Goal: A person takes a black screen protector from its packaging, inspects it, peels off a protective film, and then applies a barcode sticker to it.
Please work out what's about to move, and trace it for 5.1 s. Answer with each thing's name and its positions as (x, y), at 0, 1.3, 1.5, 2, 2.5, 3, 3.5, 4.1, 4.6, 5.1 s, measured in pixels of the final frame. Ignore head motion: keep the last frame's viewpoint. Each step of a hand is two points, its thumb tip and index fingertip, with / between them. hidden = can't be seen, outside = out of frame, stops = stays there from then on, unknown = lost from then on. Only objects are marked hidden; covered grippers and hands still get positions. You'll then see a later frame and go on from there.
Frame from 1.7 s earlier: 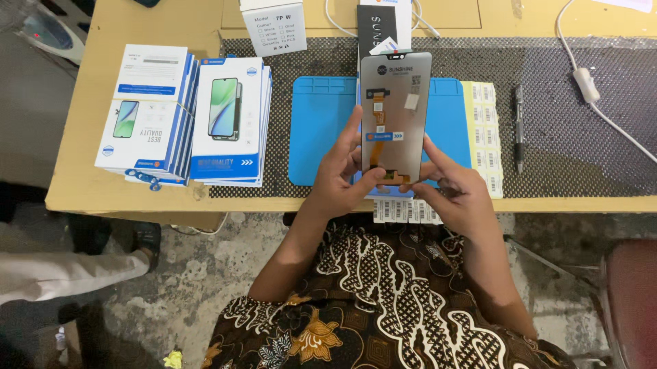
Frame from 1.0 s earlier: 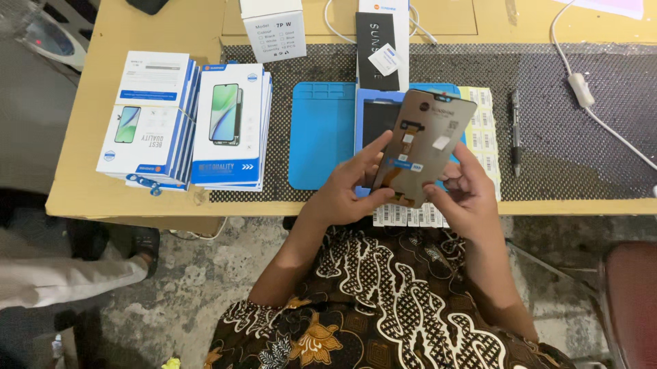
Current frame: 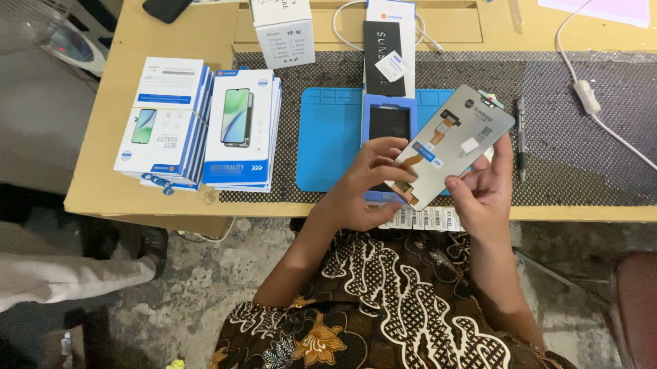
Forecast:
phone screen panel with black front and flex cable: (450, 147) (419, 143) (419, 147) (433, 154) (421, 155) (380, 139) (380, 140) (382, 140) (383, 137) (379, 133)
small white barcode sticker: hidden hidden hidden hidden hidden (488, 220) (488, 220) (490, 214) (431, 182) (380, 173)
left hand: (405, 201)/(414, 182) (368, 158)/(371, 147) (369, 160)/(370, 150) (405, 190)/(388, 134) (391, 180)/(405, 154) (365, 169)/(373, 145) (369, 166)/(373, 142) (369, 166)/(375, 144) (377, 168)/(383, 140) (378, 176)/(375, 139)
right hand: (450, 178)/(501, 124) (446, 172)/(486, 132) (465, 170)/(482, 137) (485, 168)/(506, 124) (477, 184)/(497, 133) (507, 218)/(490, 193) (516, 236)/(491, 223) (521, 234)/(492, 222) (431, 195)/(434, 178) (375, 173)/(380, 162)

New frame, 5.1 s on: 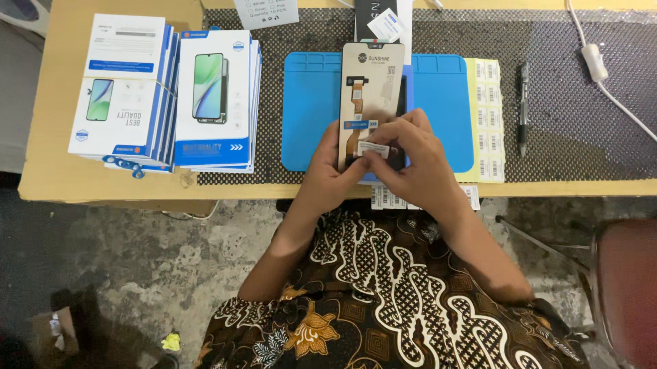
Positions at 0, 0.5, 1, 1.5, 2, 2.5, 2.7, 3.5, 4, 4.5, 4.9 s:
phone screen panel with black front and flex cable: (372, 105) (371, 105) (374, 103) (366, 109) (363, 107) (367, 109) (368, 109) (374, 114) (383, 124) stops
small white barcode sticker: (373, 150) (374, 149) (374, 147) (370, 148) (368, 146) (370, 147) (370, 148) (372, 151) (378, 162) stops
black and clear pen: (524, 109) (524, 109) (524, 109) (524, 109) (524, 109) (529, 105) (526, 109) (488, 185) (459, 190) (461, 197) (461, 200)
left hand: (370, 153)/(367, 112) (369, 157)/(367, 114) (367, 161)/(366, 120) (362, 150)/(360, 113) (369, 149)/(361, 107) (364, 145)/(365, 115) (364, 146)/(364, 114) (374, 150)/(375, 118) (374, 157)/(375, 123) (380, 167)/(376, 118) (382, 173)/(377, 123)
right hand: (367, 150)/(373, 138) (366, 147)/(371, 136) (367, 146)/(375, 127) (390, 141)/(418, 111) (430, 139)/(439, 115) (522, 127)/(533, 124) (527, 135)/(538, 119) (449, 168)/(449, 161) (408, 173)/(415, 165) (391, 179)/(404, 177) (391, 177)/(404, 178)

